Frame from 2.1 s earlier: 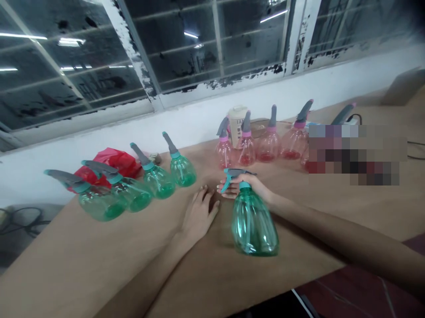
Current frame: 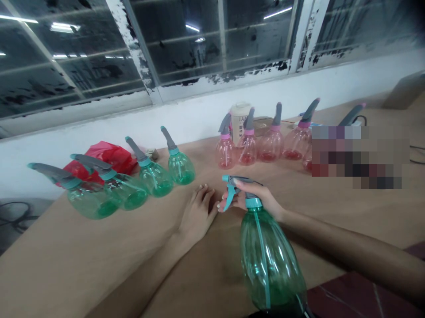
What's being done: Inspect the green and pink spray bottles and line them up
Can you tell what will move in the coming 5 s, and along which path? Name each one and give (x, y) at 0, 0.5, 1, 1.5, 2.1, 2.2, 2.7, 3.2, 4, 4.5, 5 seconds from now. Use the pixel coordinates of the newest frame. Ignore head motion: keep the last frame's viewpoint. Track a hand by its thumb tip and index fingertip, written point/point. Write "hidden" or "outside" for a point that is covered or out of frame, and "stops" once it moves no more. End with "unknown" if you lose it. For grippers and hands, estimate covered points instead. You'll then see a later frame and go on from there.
green spray bottle: (267, 249) (262, 243) (268, 254) (269, 258) (274, 262) (272, 259) (234, 184) (204, 159) (201, 155) stops
pink spray bottle: (226, 148) (226, 148) (226, 148) (226, 148) (226, 148) (226, 148) (226, 148) (226, 148) (226, 148) (223, 151) (237, 175)
right hand: (236, 182)/(228, 193) (235, 180)/(224, 188) (229, 193)/(227, 206) (226, 199)/(217, 214) (227, 205)/(228, 222) (231, 199)/(225, 215) (220, 155)/(216, 145) (186, 139)/(190, 133) (220, 154)/(222, 152) (215, 146)/(228, 141) (240, 173)/(235, 160)

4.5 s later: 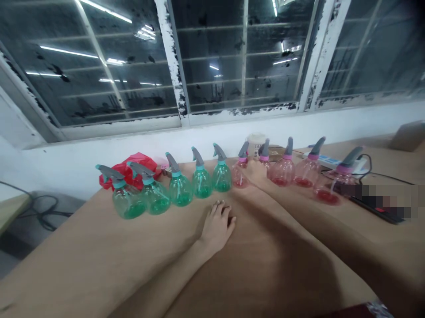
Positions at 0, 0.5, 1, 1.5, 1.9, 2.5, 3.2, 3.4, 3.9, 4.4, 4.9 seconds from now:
pink spray bottle: (240, 170) (254, 192) (264, 199) (268, 200) (283, 247) (291, 266) (285, 246) (289, 255) (292, 260) (288, 255) (288, 249)
right hand: (236, 165)/(246, 162) (259, 190)/(254, 179) (261, 186)/(257, 162) (263, 172)/(258, 167) (256, 200)/(247, 197) (255, 200)/(248, 210) (265, 185)/(257, 196) (265, 189)/(255, 200) (269, 190)/(264, 202) (272, 185)/(258, 194) (272, 185)/(267, 196)

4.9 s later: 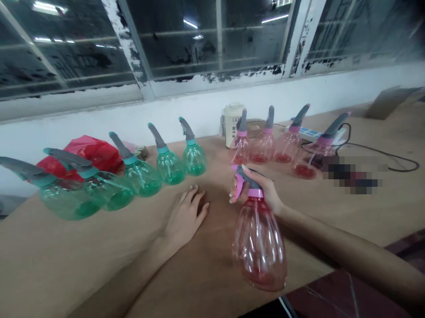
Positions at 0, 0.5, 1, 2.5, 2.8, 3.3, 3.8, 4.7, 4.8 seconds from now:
pink spray bottle: (258, 236) (252, 223) (257, 230) (251, 195) (248, 195) (243, 185) (219, 160) (216, 149) (216, 149)
right hand: (243, 169)/(237, 182) (244, 163)/(232, 169) (245, 165)/(240, 178) (247, 175)/(246, 168) (245, 201)/(242, 179) (239, 200)/(245, 173) (213, 166)/(227, 149) (240, 143)/(249, 138) (238, 142)/(249, 137)

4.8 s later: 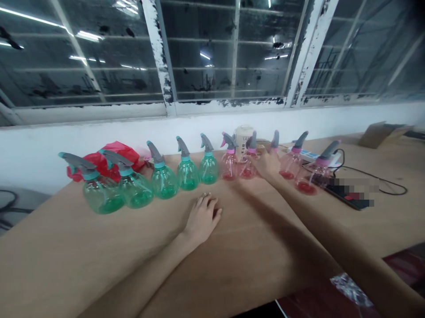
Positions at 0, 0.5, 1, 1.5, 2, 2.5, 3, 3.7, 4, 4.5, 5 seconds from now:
pink spray bottle: (248, 162) (256, 175) (262, 195) (255, 195) (268, 249) (272, 247) (261, 226) (266, 231) (264, 231) (263, 232) (264, 225)
right hand: (249, 156)/(258, 153) (256, 173)/(260, 166) (260, 181)/(256, 162) (252, 168)/(244, 165) (241, 196)/(229, 198) (240, 186)/(231, 199) (245, 179)/(236, 188) (245, 181)/(243, 193) (244, 181)/(237, 191) (243, 182)/(234, 187) (247, 176)/(240, 186)

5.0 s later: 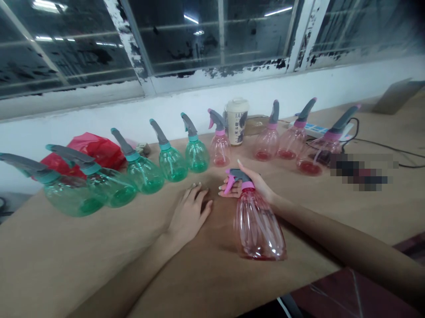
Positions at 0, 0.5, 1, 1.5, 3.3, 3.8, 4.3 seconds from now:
pink spray bottle: (258, 219) (257, 218) (276, 223) (284, 181) (239, 144) (243, 142) (243, 142)
pink spray bottle: (268, 139) (268, 139) (268, 139) (268, 139) (268, 139) (265, 140) (275, 168)
right hand: (238, 163)/(230, 176) (238, 163)/(230, 176) (253, 154)/(241, 167) (276, 152)/(273, 136) (242, 149)/(253, 140) (261, 133)/(273, 133) (273, 164)/(278, 155)

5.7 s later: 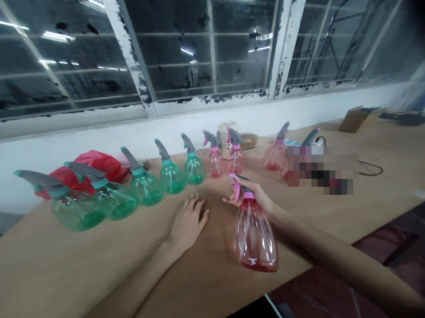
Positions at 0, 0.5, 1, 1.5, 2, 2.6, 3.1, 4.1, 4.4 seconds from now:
pink spray bottle: (254, 230) (249, 228) (259, 227) (258, 231) (259, 234) (257, 234) (258, 244) (273, 191) (275, 181)
right hand: (237, 178)/(237, 188) (233, 184)/(226, 188) (234, 184)/(234, 192) (233, 183)/(226, 189) (238, 181)/(234, 192) (238, 179)/(227, 189) (240, 181)/(237, 193) unknown

